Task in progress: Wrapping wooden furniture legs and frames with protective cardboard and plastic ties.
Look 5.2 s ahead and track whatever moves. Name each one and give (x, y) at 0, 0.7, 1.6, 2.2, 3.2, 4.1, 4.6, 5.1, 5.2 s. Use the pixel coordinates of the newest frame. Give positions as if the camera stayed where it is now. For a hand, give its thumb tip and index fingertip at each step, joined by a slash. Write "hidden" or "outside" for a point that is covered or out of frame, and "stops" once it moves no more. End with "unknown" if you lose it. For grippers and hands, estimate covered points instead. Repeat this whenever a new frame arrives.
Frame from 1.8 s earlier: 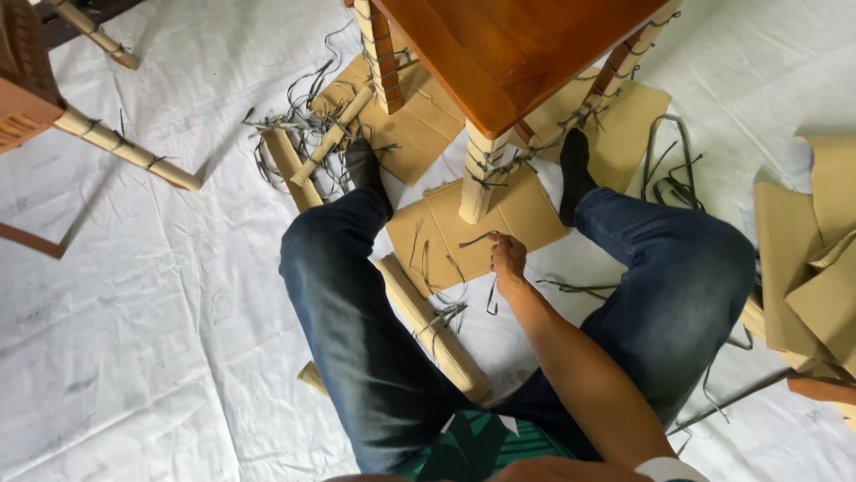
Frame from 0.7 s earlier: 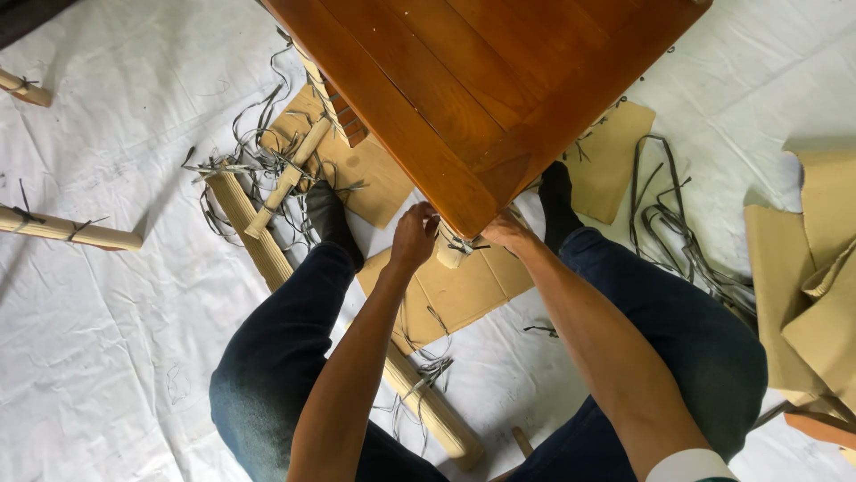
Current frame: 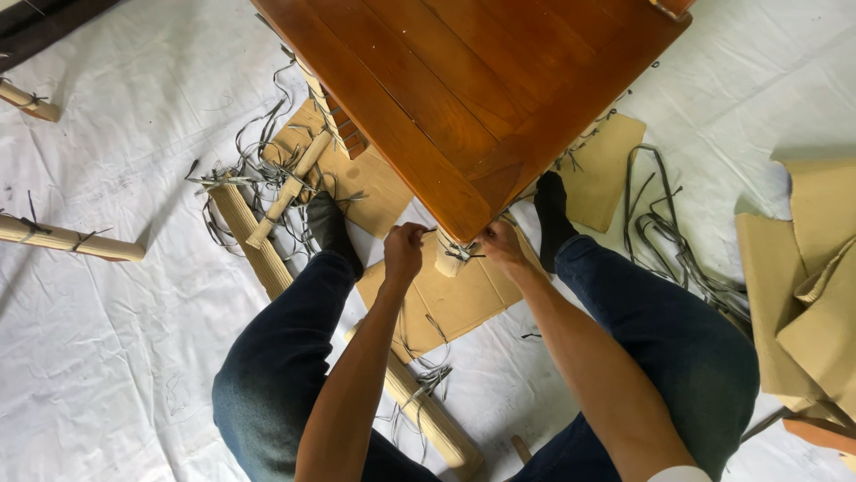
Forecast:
grey plastic tie: (435, 230) (447, 260) (439, 277) (439, 270) (444, 272) (445, 273) (448, 266) (456, 261) (456, 260)
left hand: (422, 234)/(428, 232) (424, 264)/(425, 267) (424, 282)/(427, 280) (445, 288)/(445, 289) (439, 273)/(438, 265) (447, 266)/(448, 274) (439, 264)/(438, 269) (415, 256)/(421, 260) (414, 255)/(420, 259)
right hand: (472, 232)/(474, 236) (462, 280)/(460, 276) (459, 279)/(456, 275) (449, 279)/(444, 274) (447, 279)/(444, 279) (452, 277)/(448, 278) (458, 269)/(457, 268) (484, 264)/(473, 269) (485, 264)/(474, 268)

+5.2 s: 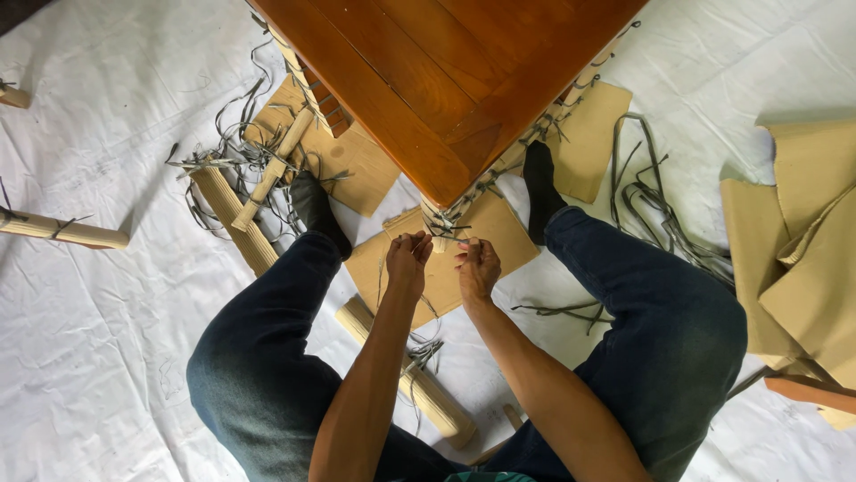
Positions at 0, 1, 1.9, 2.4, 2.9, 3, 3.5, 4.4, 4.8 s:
left hand: (402, 233)/(408, 237) (402, 225)/(407, 230) (438, 235)/(434, 235) (433, 238)/(435, 241) (434, 238)/(434, 239) (434, 237)/(433, 238) (437, 238)/(430, 236) (437, 239)/(432, 237) (440, 239)/(440, 237)
right hand: (473, 240)/(462, 244) (450, 232)/(449, 234) (447, 235)/(451, 238) (451, 234)/(458, 238) (438, 243)/(441, 249) (438, 244)/(441, 250) (439, 249)/(437, 250) (445, 238)/(441, 241) (447, 237)/(442, 241)

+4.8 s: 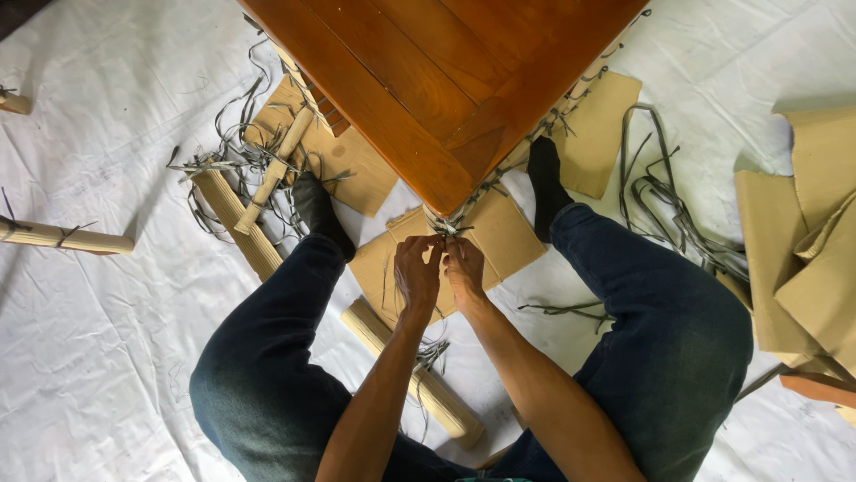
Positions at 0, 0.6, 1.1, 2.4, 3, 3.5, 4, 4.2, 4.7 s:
grey plastic tie: (432, 352) (432, 352) (432, 352) (432, 352) (415, 334) (443, 285) (479, 218) (407, 201) (420, 231)
left hand: (441, 245)/(441, 242) (432, 243)/(430, 240) (428, 241)/(426, 239) (405, 328)/(405, 326) (416, 325)/(412, 331) (352, 307)/(354, 316) (376, 258)/(371, 243) (415, 213)/(423, 192) (413, 240)/(418, 242)
right hand: (448, 241)/(443, 245) (452, 241)/(446, 244) (455, 241)/(449, 245) (443, 328)/(441, 327) (423, 302)/(423, 312) (461, 288)/(460, 291) (480, 202)/(476, 199) (472, 201)/(470, 201) (466, 236)/(466, 237)

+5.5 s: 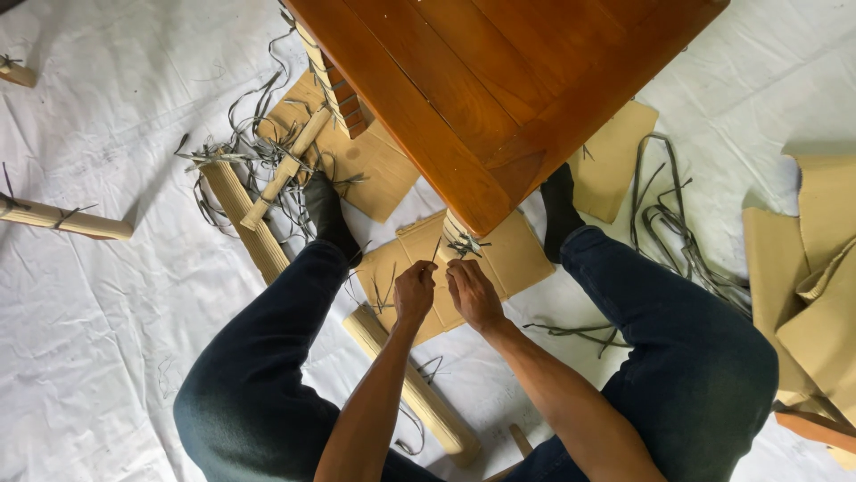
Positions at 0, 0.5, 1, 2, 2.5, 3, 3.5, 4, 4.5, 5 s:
left hand: (429, 267)/(435, 270) (433, 274)/(441, 272) (439, 276)/(447, 277) (448, 255)/(439, 256) (449, 257)/(450, 268) (440, 253)/(441, 254) (432, 246)/(430, 246) stops
right hand: (446, 275)/(446, 273) (447, 266)/(445, 258) (444, 269)/(438, 260) (452, 264)/(452, 266) (456, 262)/(458, 263) (467, 259)/(467, 261) (480, 249)/(478, 252) (464, 263)/(471, 262) (456, 254)/(463, 251) (464, 252)/(459, 254)

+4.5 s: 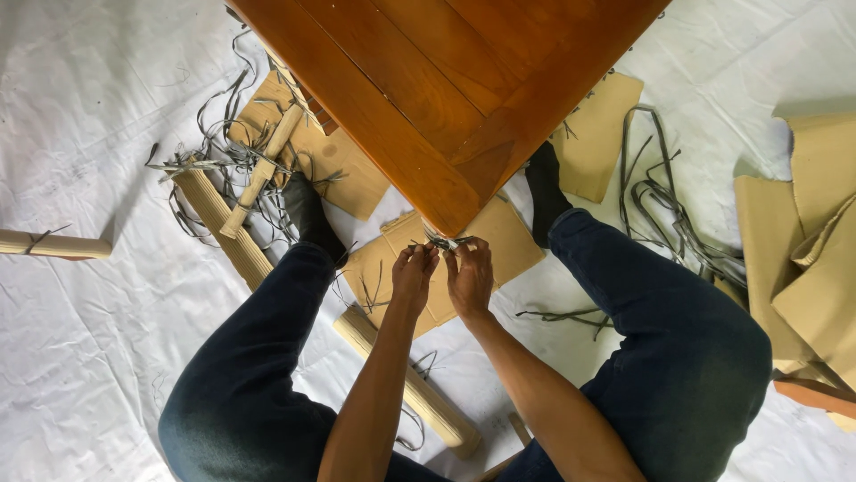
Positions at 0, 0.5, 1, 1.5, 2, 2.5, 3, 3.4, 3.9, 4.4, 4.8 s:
left hand: (417, 246)/(417, 247) (417, 244)/(416, 245) (436, 252)/(431, 248) (438, 254)/(437, 253) (441, 256)/(439, 256) (439, 255)/(435, 256) (438, 256)/(435, 258) (439, 255)/(437, 252) (440, 256)/(442, 255) (434, 251)/(433, 250) (427, 258)/(421, 253)
right hand: (445, 254)/(452, 251) (454, 252)/(449, 254) (452, 250)/(446, 252) (441, 263)/(437, 265) (439, 263)/(437, 265) (444, 256)/(445, 261) (448, 251)/(445, 255) (448, 250)/(447, 257) (446, 253)/(446, 260) (452, 253)/(449, 257) (457, 269)/(453, 272)

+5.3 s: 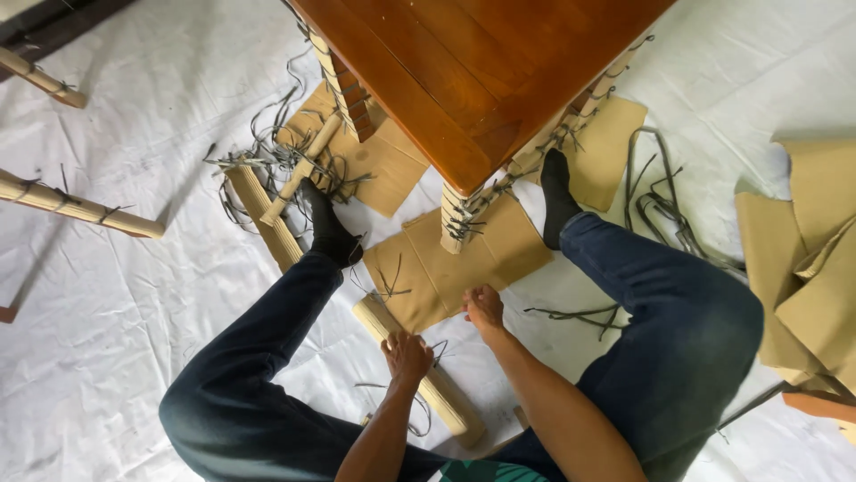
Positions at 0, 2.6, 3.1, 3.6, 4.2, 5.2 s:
long grey plastic tie: (417, 391) hidden hidden (372, 373) hidden (447, 252)
folded corrugated cardboard sleeve: (421, 372) hidden hidden (357, 279) stops

